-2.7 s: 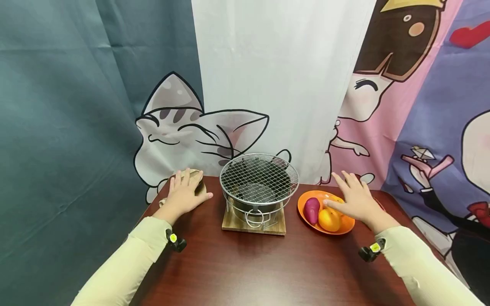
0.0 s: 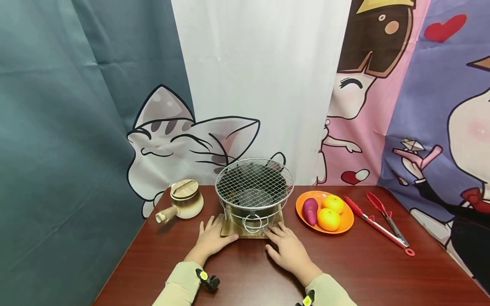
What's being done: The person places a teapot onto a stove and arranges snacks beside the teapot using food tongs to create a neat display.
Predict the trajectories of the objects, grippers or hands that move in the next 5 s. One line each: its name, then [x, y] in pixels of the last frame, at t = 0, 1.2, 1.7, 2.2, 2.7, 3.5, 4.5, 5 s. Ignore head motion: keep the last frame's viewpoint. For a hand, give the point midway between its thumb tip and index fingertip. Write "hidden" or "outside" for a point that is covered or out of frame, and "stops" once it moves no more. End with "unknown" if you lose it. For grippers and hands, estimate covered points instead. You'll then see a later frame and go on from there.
beige and brown ceramic teapot: [187, 200] [187, 200] [187, 200] [187, 200] [187, 198] [188, 199] [189, 190] [190, 184]

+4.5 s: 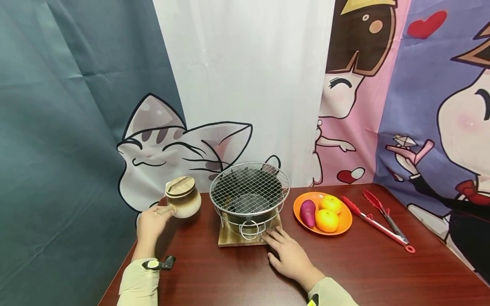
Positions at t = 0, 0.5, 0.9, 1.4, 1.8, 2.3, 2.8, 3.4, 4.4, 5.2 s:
beige and brown ceramic teapot: [183, 198] [183, 192] [183, 187] [183, 181] [183, 176] [187, 170] [197, 161] [215, 156] [232, 161] [234, 163]
left hand: [168, 210] [167, 204] [167, 198] [166, 192] [166, 187] [170, 181] [180, 173] [199, 167] [214, 170] [216, 171]

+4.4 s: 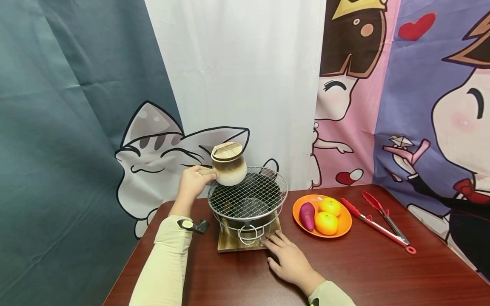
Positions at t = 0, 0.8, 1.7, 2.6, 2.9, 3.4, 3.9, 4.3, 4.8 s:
left hand: [211, 174] [214, 176] [210, 172] [188, 184] [190, 198] [206, 219] [225, 235] [235, 241] [243, 249]

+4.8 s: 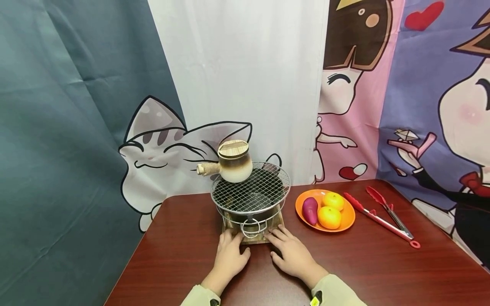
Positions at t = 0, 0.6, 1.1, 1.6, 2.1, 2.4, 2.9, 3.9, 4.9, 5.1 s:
right hand: [267, 245] [268, 245] [272, 244] [297, 232] [321, 225] [333, 222] [359, 216] [392, 219] stops

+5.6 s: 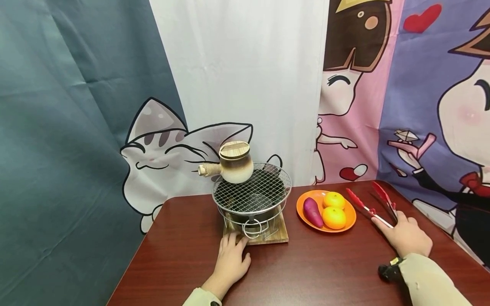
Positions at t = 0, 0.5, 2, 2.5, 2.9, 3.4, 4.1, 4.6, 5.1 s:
red and steel food tongs: [381, 210] [377, 207] [361, 208] [360, 211] [363, 213] [362, 209] [358, 193] [349, 183] [341, 175]
orange mandarin: [334, 201] [334, 201] [334, 201] [334, 201] [335, 200] [335, 197] [328, 182] [320, 173] [313, 164]
right hand: [390, 219] [386, 215] [368, 211] [369, 216] [372, 219] [372, 215] [365, 197] [358, 186] [350, 178]

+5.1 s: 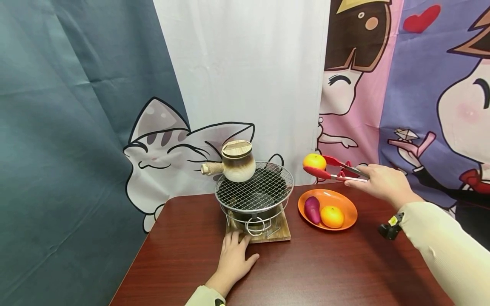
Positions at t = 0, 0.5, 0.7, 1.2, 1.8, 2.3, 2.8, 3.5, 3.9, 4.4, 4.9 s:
red and steel food tongs: [344, 172] [333, 167] [328, 167] [314, 167] [300, 171] [294, 173] [295, 173] [295, 174] [296, 174] [313, 169] [353, 175]
orange mandarin: [315, 162] [303, 159] [298, 158] [284, 159] [272, 166] [266, 169] stops
right hand: [351, 177] [341, 171] [336, 170] [322, 169] [307, 172] [301, 174] [302, 175] [302, 176] [303, 176] [321, 173] [363, 178]

